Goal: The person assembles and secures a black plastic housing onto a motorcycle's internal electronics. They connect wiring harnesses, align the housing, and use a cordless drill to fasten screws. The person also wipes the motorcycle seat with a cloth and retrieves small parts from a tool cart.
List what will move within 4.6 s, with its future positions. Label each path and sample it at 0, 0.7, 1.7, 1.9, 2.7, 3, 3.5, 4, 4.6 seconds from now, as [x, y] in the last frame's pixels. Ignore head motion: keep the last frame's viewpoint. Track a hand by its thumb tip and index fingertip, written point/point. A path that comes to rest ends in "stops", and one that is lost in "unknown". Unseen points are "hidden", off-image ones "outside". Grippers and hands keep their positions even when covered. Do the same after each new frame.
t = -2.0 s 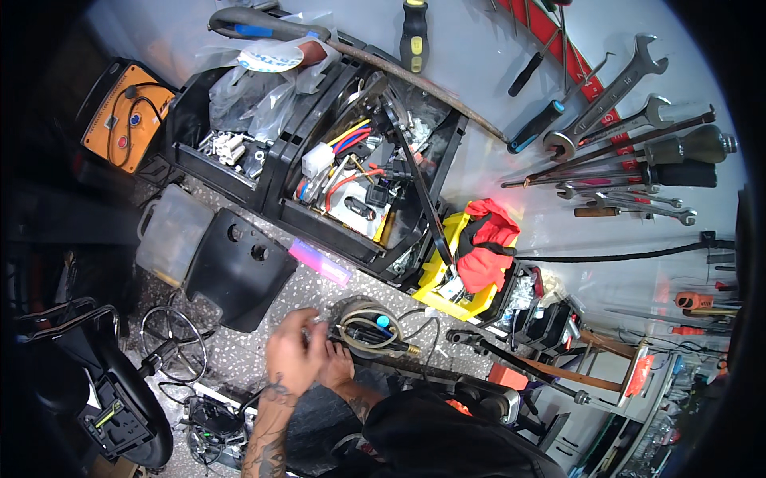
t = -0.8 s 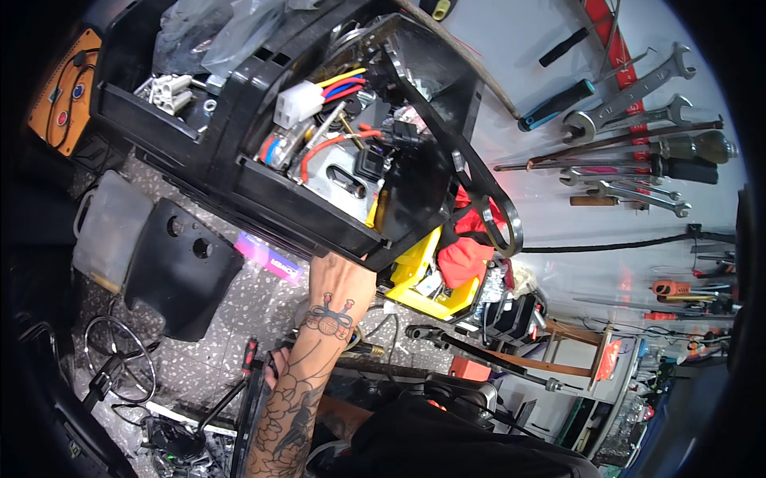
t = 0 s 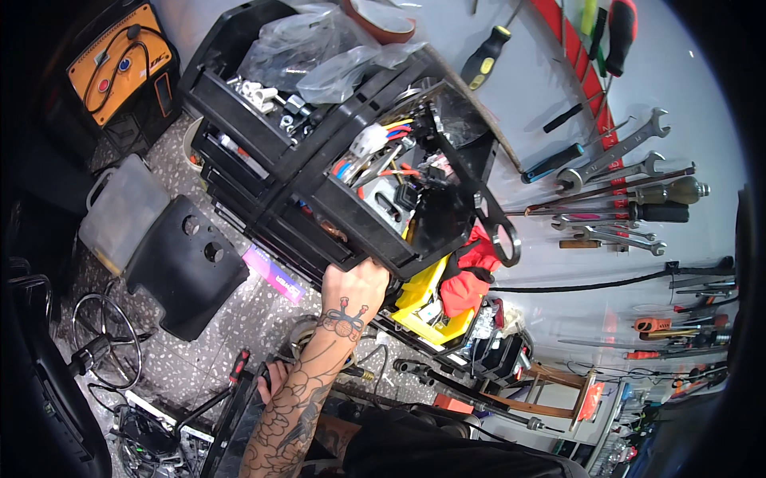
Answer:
small silver screw: hidden [401, 260] outside outside hidden hidden hidden hidden hidden
left hand: [381, 266]/[382, 262] [396, 261]/[392, 260] outside outside unknown
right hand: [253, 379]/[259, 363] [263, 379]/[270, 366] [250, 322]/[262, 311] [193, 364]/[188, 347] outside outside unknown

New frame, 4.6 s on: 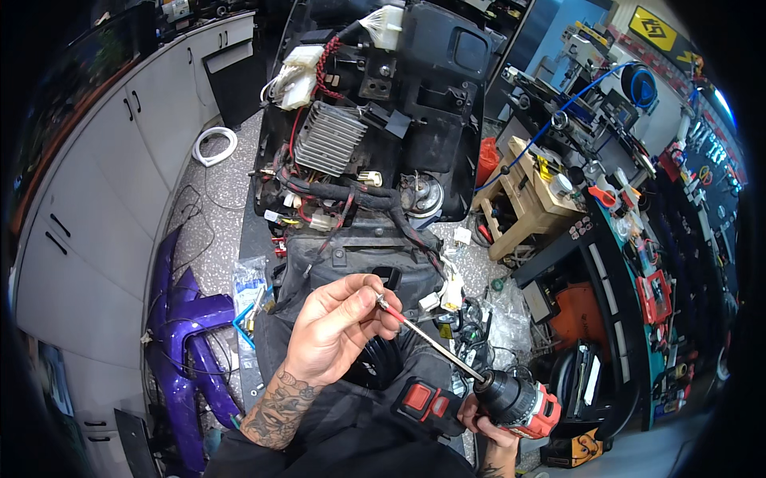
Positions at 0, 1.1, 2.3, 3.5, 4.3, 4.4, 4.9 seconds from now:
red and black cordless drill: [515, 404] [521, 401] [546, 411] [709, 251] [585, 155] [563, 140] [415, 78]
small black relay: [395, 123] [395, 123] [383, 123] [370, 103] stops
small silver screw: [379, 298] [408, 275] [448, 247] [402, 98] [399, 75] [404, 71] [402, 80]
left hand: [358, 290]/[382, 287] [394, 267]/[408, 264] [363, 136]/[369, 107] [354, 121]/[361, 84] [364, 121]/[360, 87] [362, 119]/[359, 85] [314, 128]/[327, 99]
right hand: [473, 421]/[463, 407] [453, 421]/[445, 407] [476, 417]/[467, 395] [497, 304]/[484, 281] [487, 222]/[490, 174] [489, 209]/[483, 155] [504, 196]/[478, 127]

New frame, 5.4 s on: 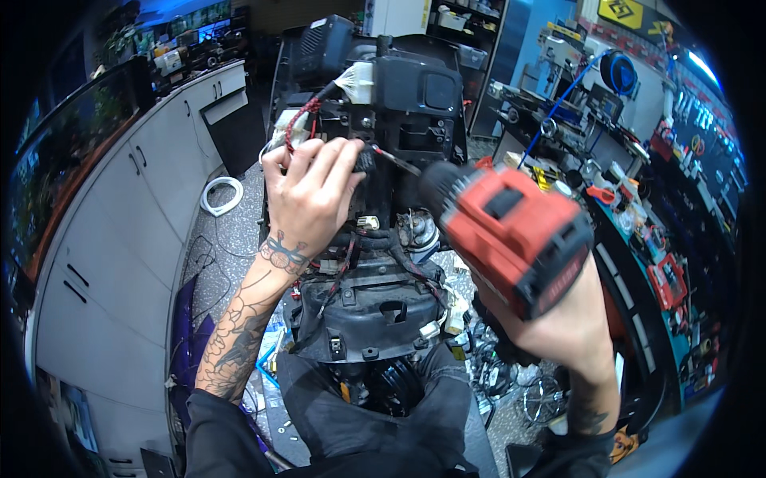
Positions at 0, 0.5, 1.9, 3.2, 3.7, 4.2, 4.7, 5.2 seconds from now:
red and black cordless drill: [509, 233] [536, 260] [498, 295] [544, 276] [519, 299] [553, 388] [499, 449] [463, 469]
small black relay: [364, 160] [402, 185] [399, 214] [387, 153] [373, 180] [360, 194] hidden hidden
small silver screw: [375, 147] [424, 179] [415, 204] [426, 141] [407, 166] hidden hidden hidden
left hand: [354, 177]/[357, 143] [390, 201]/[397, 173] [383, 224]/[395, 200] [377, 171]/[383, 136] [376, 184]/[384, 159] [366, 186]/[367, 174] [312, 197]/[317, 182] [465, 385]/[470, 383]
right hand: [483, 289]/[469, 245] [503, 301]/[501, 265] [484, 333]/[486, 295] [506, 331]/[516, 292] [484, 347]/[494, 296] [507, 404]/[524, 373] [513, 443]/[505, 437] [479, 458]/[476, 456]

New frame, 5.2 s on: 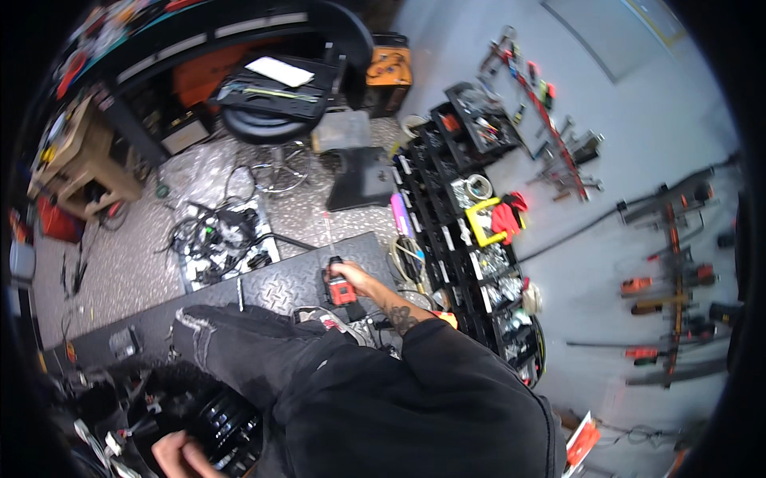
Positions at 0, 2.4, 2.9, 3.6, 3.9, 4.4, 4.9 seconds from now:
left hand: [187, 446]/[184, 435] [141, 333]/[123, 279] [411, 107]/[418, 101] [444, 103]/[440, 103] [443, 110]/[441, 105] [454, 106]/[456, 104] [456, 102]/[458, 102]
right hand: [330, 269]/[328, 269] [370, 245]/[370, 255] [363, 250]/[365, 258] [355, 256]/[360, 262] stops

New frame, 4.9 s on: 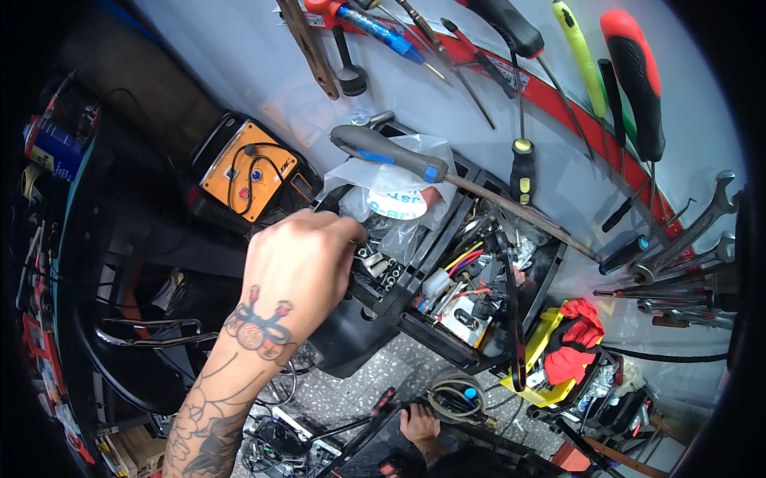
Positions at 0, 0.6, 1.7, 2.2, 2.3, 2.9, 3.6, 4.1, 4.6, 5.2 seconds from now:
left hand: [345, 249]/[348, 244] [360, 238]/[422, 197] [369, 253]/[368, 251] [287, 345]/[309, 335] [299, 343]/[318, 352] [425, 357]/[445, 322] [409, 352]/[426, 316] [335, 310]/[341, 296] outside [337, 240]/[334, 248]

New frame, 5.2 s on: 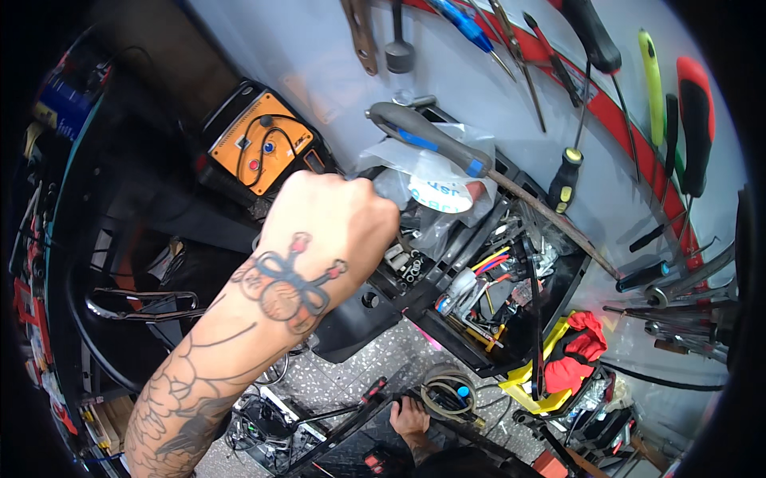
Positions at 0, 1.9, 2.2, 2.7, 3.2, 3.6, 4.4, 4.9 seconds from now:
left hand: [359, 224]/[354, 232] outside unknown
right hand: [393, 402]/[403, 405] [362, 379]/[362, 364] outside unknown

